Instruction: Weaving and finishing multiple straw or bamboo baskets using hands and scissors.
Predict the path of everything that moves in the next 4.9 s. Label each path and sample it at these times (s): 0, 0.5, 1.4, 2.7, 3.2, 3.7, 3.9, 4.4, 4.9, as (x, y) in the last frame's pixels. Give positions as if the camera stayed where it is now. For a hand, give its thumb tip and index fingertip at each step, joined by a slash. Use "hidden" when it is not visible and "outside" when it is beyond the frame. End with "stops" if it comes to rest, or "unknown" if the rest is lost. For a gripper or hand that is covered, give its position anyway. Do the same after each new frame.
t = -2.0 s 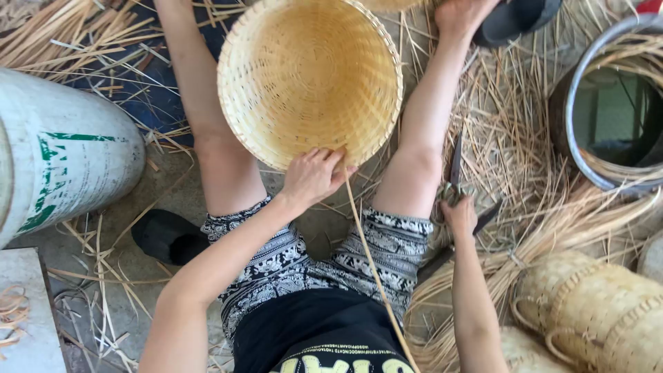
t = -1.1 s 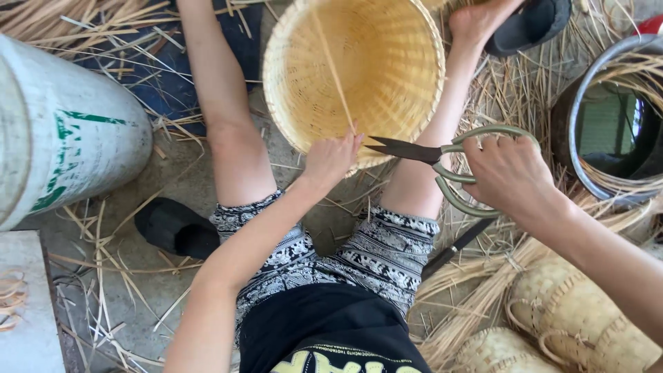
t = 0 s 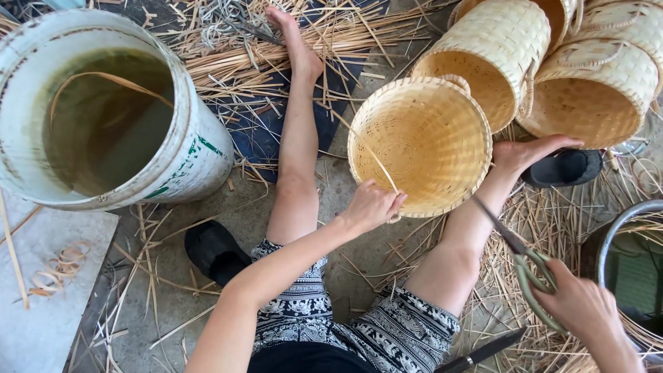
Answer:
woven bamboo basket with handles: (420, 147) (431, 128) (430, 130) (430, 130) (429, 130) (402, 136) (380, 139) (432, 188) (387, 200)
large scissors with green handles: (524, 255) (484, 275) stops
thin bamboo strip: (371, 153) (405, 166) (440, 239) (479, 204) (477, 210) (466, 228) (486, 227) (576, 222) (476, 171)
metal needle: hidden hidden hidden (459, 265) (447, 257) (440, 253) (449, 254) (494, 256) (436, 192)
left hand: (402, 197)/(396, 201) (425, 201)/(425, 197) (366, 186)/(352, 188) (323, 40)/(305, 18) (407, 208)/(411, 179) (420, 195)/(394, 192) (416, 171)/(383, 179) (384, 140)/(393, 162) (324, 93)/(298, 72)
right hand: (530, 285)/(553, 279) (474, 277)/(478, 272) (484, 286)/(476, 291) (470, 232)/(463, 226) (466, 236)/(460, 228) (459, 238)/(452, 234) (472, 243)/(466, 236) (524, 245)/(516, 242) (463, 181)/(456, 177)

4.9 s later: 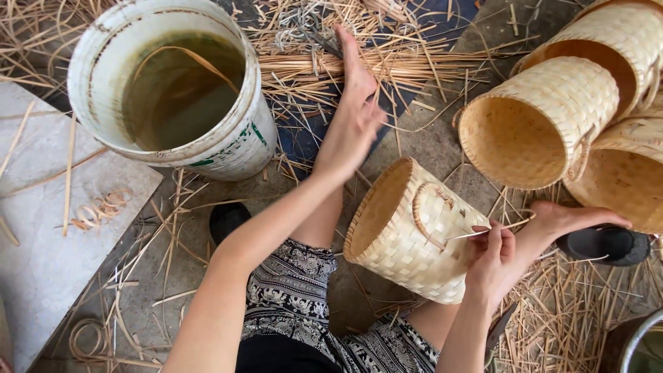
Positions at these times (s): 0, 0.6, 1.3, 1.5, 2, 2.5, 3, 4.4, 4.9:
woven bamboo basket with handles: (416, 231) (418, 225) (419, 219) (421, 217) (420, 211) (433, 212) (430, 226) (414, 226) (417, 229)
thin bamboo strip: (515, 224) (530, 216) (539, 208) (521, 207) (524, 207) (605, 235) (579, 220) (464, 205) (605, 228)
metal needle: (468, 235) (475, 230) (470, 234) (472, 229) (472, 220) (472, 225) (478, 228) hidden hidden
left hand: (382, 116)/(361, 92) (424, 184)/(422, 184) (420, 182)/(428, 186) (427, 197)/(431, 205) (429, 200)/(434, 203) (415, 209)/(416, 218) (411, 220)/(416, 225) (396, 230)/(406, 229) (394, 232)/(406, 230)
right hand: (499, 231)/(492, 225) (500, 223)/(494, 220) (505, 222)/(499, 221) (498, 217)/(494, 213) (498, 219)/(499, 210) (507, 231)/(505, 227) (506, 227)/(501, 226) (453, 226)/(454, 223) (549, 241)/(542, 238)

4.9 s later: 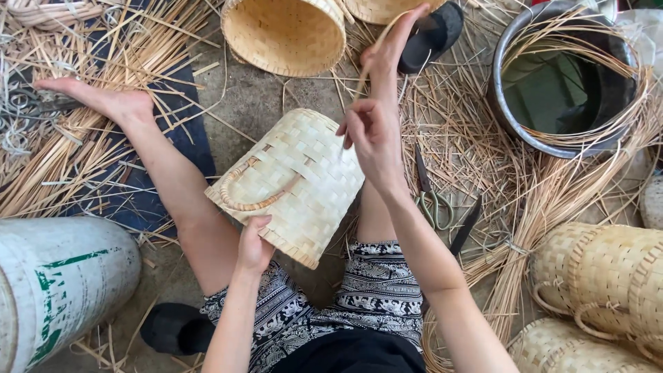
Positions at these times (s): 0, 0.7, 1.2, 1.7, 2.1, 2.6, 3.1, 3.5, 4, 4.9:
woven bamboo basket with handles: (290, 184) (289, 183) (288, 183) (295, 182) (288, 176) (286, 188) (281, 195) (294, 196) (288, 197) (283, 197)
thin bamboo strip: (371, 60) (359, 86) (356, 84) (300, 97) (290, 49) (297, 38) (294, 104) (320, 159) (328, 209) (289, 187)
left hand: (266, 217)/(277, 200) (272, 212)/(282, 198) (274, 214)/(283, 197) (266, 200)/(288, 185) (276, 191)/(295, 177) (302, 200)/(302, 184) (282, 190)/(297, 189) (281, 202)/(290, 207) (263, 199)/(277, 199) (248, 200)/(266, 193)
right hand: (350, 113)/(347, 113) (330, 142)/(330, 146) (321, 139)/(323, 143) (295, 173)/(299, 162) (306, 231)/(304, 223) (319, 181)/(323, 163) (338, 260)/(333, 252) (351, 121)/(328, 127) (341, 224)/(335, 209) (288, 207)/(289, 199)

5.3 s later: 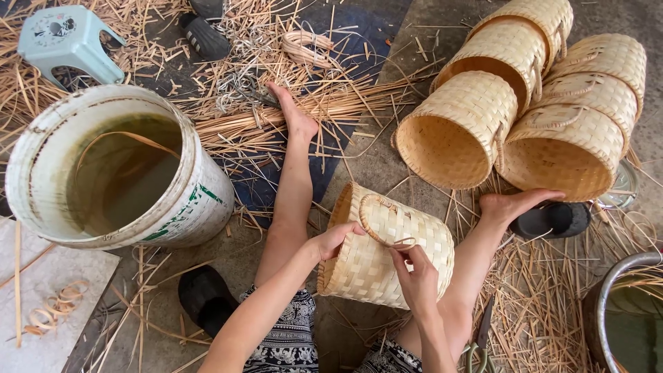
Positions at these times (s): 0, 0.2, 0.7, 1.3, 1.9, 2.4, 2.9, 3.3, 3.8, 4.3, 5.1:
woven bamboo basket with handles: (384, 247) (384, 247) (388, 236) (403, 233) (402, 231) (401, 233) (397, 235) (398, 234) (397, 217) (414, 236) (398, 228)
thin bamboo strip: (405, 241) (405, 242) (411, 237) (418, 231) (408, 236) (409, 241) (409, 238) (412, 237) (415, 225) (430, 259) (404, 236)
left hand: (362, 230)/(374, 235) (362, 231)/(375, 235) (364, 225)/(369, 229) (369, 217)/(377, 221) (371, 215)/(380, 221) (371, 221)/(376, 230) (372, 222)/(381, 230) (371, 228)/(379, 235) (372, 227)/(386, 227) (383, 276)/(398, 259) (384, 266)/(395, 259)
right hand: (394, 251)/(397, 247) (390, 255)/(396, 250) (408, 244)/(409, 240) (403, 241)/(406, 236) (399, 237)/(403, 236) (398, 245)/(402, 243) (399, 243)/(402, 241) (391, 240)/(404, 218) (402, 273)/(413, 262) (374, 271)/(384, 257) (389, 315)/(397, 296)

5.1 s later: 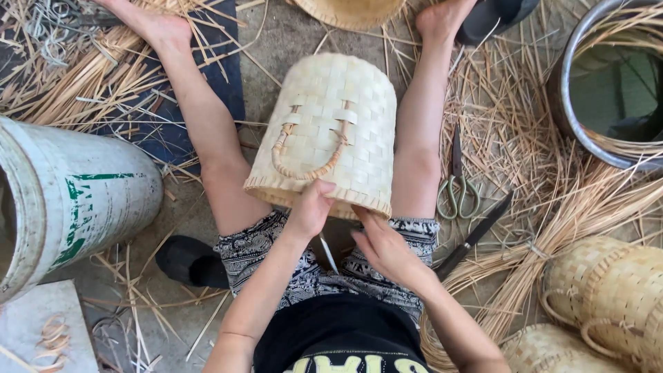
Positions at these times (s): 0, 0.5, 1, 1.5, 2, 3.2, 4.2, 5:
woven bamboo basket with handles: (326, 135) (334, 142) (325, 141) (310, 149) (339, 124) (347, 135) (335, 143) (367, 123)
thin bamboo strip: (340, 137) (347, 162) (353, 159) (380, 164) (358, 126) (350, 132) (398, 131) (349, 162)
left hand: (329, 185)/(339, 169) (337, 223)/(339, 188) (339, 212)/(337, 185) (290, 91)/(308, 83) (322, 36)/(325, 36) (336, 52)/(347, 61) (301, 134)/(322, 127) (339, 193)/(342, 177)
right hand: (356, 229)/(357, 205) (344, 205)/(346, 188) (347, 203)/(348, 192) (440, 215)/(430, 201) (363, 109)/(359, 114) (355, 80)/(349, 82) (461, 102)/(464, 91) (352, 156)/(357, 156)

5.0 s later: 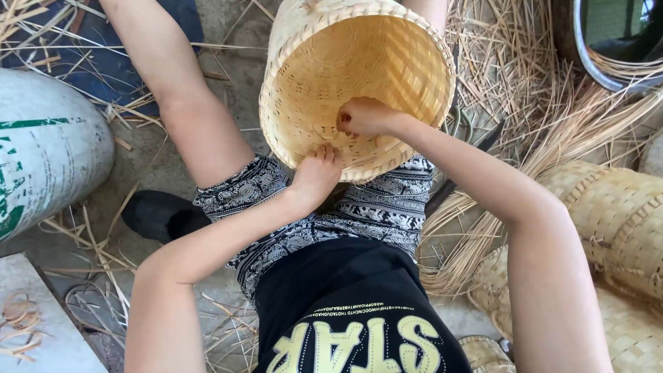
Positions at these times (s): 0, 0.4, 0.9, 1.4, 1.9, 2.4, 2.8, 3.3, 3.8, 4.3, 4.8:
woven bamboo basket with handles: (357, 88) (350, 89) (341, 79) (307, 128) (301, 146) (308, 151) (313, 136) (320, 123) (323, 127) (300, 145) (298, 127)
thin bamboo strip: (338, 133) (332, 140) (346, 141) (383, 127) (392, 127) (413, 157) (501, 175) (463, 242) (413, 95) (357, 101) (356, 109)
metal needle: hidden hidden (362, 181) hidden hidden hidden (630, 183) hidden hidden hidden hidden
left hand: (329, 170)/(332, 152) (335, 170)/(337, 147) (348, 163)/(341, 145) (308, 116)/(322, 117) (323, 137)/(333, 132) (316, 140)/(328, 134) (319, 131)/(334, 132) (308, 141)/(322, 144) (310, 148)/(325, 149) (316, 143)/(328, 140) (330, 137)/(333, 138)
right hand: (342, 128)/(347, 127) (332, 138)/(341, 136) (324, 127)/(333, 125) (349, 171)/(349, 160) (361, 157)/(357, 154) (505, 150)/(501, 137) (362, 167)/(357, 154) (366, 171)/(365, 161) (361, 142)/(357, 140) (359, 171)/(361, 154) (360, 166)/(370, 149)

